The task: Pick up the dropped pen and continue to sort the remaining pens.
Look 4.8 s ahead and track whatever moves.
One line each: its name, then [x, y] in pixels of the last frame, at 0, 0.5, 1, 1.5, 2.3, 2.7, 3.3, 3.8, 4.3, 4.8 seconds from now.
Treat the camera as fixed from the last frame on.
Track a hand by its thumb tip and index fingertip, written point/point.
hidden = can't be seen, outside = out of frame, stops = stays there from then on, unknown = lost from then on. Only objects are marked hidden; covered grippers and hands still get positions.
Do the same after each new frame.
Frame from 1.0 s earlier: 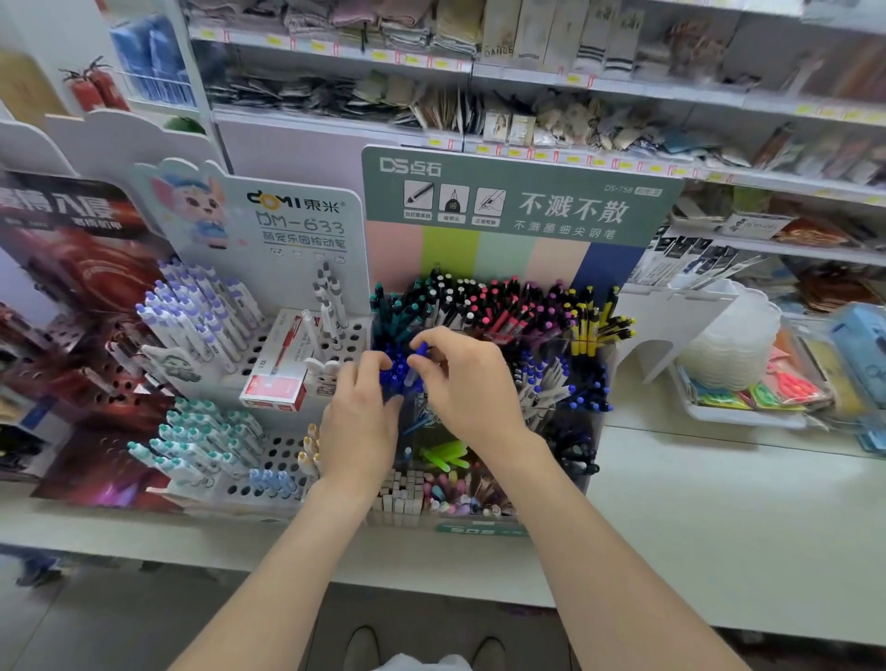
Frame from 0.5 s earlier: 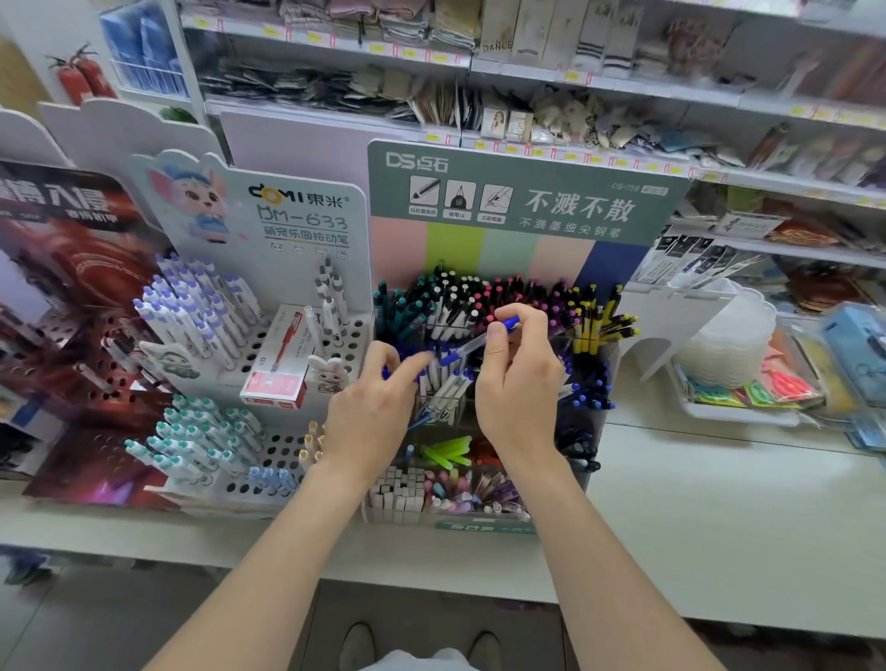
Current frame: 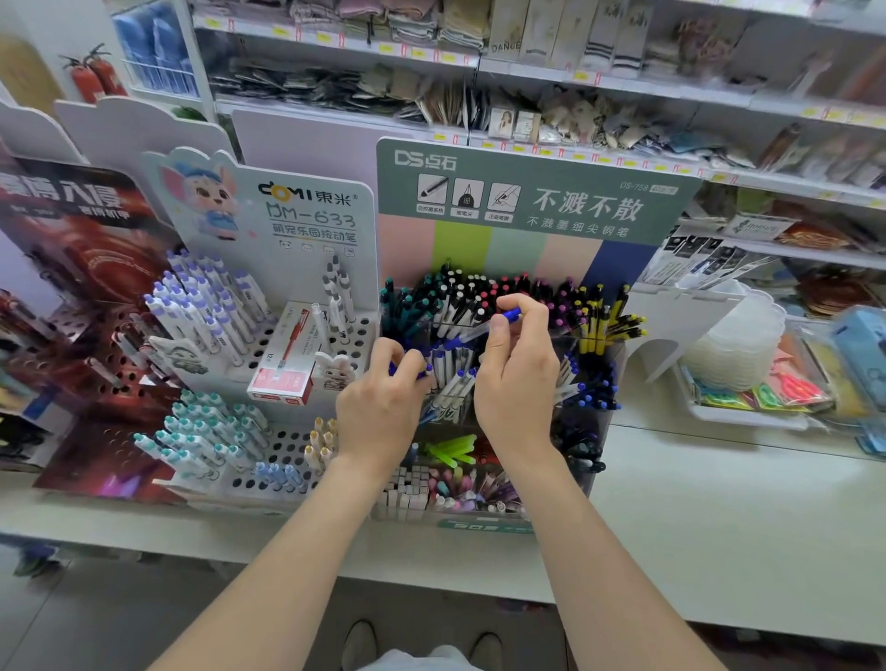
blue-capped pen with translucent barrel: [479, 331] [426, 338] [427, 324] [445, 323] [416, 344] [411, 361] hidden hidden hidden hidden
left hand: [427, 375]/[407, 374] [418, 387]/[393, 362] [412, 394]/[377, 355] [395, 382]/[387, 359] [393, 384]/[375, 369] [417, 376]/[386, 357] [397, 387]/[378, 361] [400, 390]/[403, 361] [533, 413]/[535, 390] [565, 375]/[555, 347]
right hand: [503, 319]/[499, 306] [427, 320]/[427, 313] [438, 294]/[438, 297] [462, 296]/[458, 295] [412, 327]/[414, 316] [412, 338]/[413, 333] [418, 366]/[412, 357] [451, 386]/[445, 367] [571, 412]/[608, 377] [600, 385]/[604, 369]

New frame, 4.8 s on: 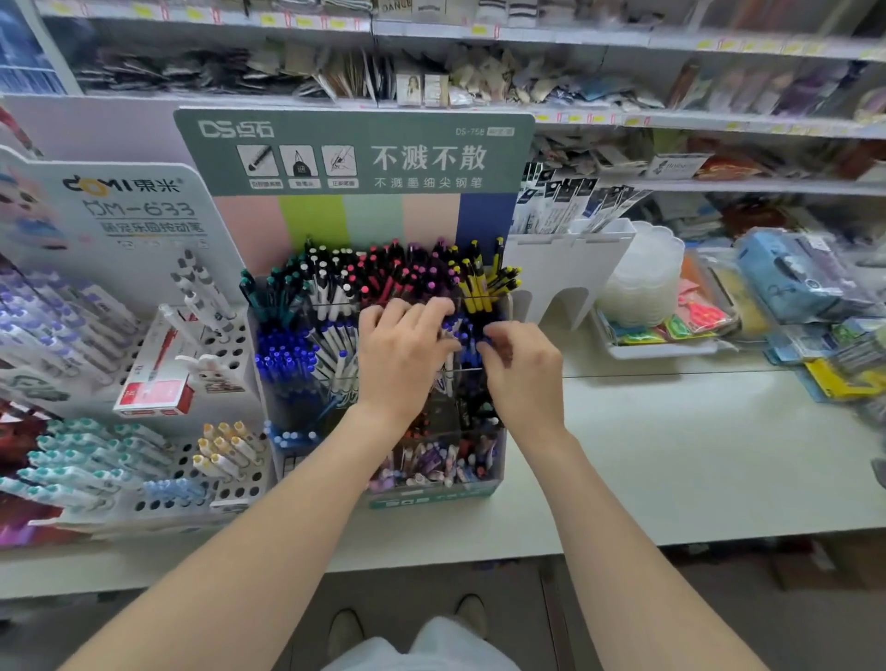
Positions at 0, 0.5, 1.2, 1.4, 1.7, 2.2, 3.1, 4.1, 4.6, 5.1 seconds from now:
left hand: [452, 338]/[436, 311] [423, 320]/[415, 313] [358, 382]/[359, 375] [360, 429]/[366, 412] [367, 439]/[363, 413] [359, 448]/[337, 413] [325, 432]/[330, 391] [305, 349]/[293, 347] [325, 364]/[309, 350] [308, 366]/[315, 333]
right hand: [488, 342]/[490, 326] [446, 362]/[458, 333] [448, 390]/[436, 377] [418, 454]/[424, 390] [384, 432]/[407, 396] [390, 431]/[397, 404] [372, 440]/[379, 395] [342, 395]/[338, 342] [346, 408]/[337, 348] [329, 395]/[320, 338]

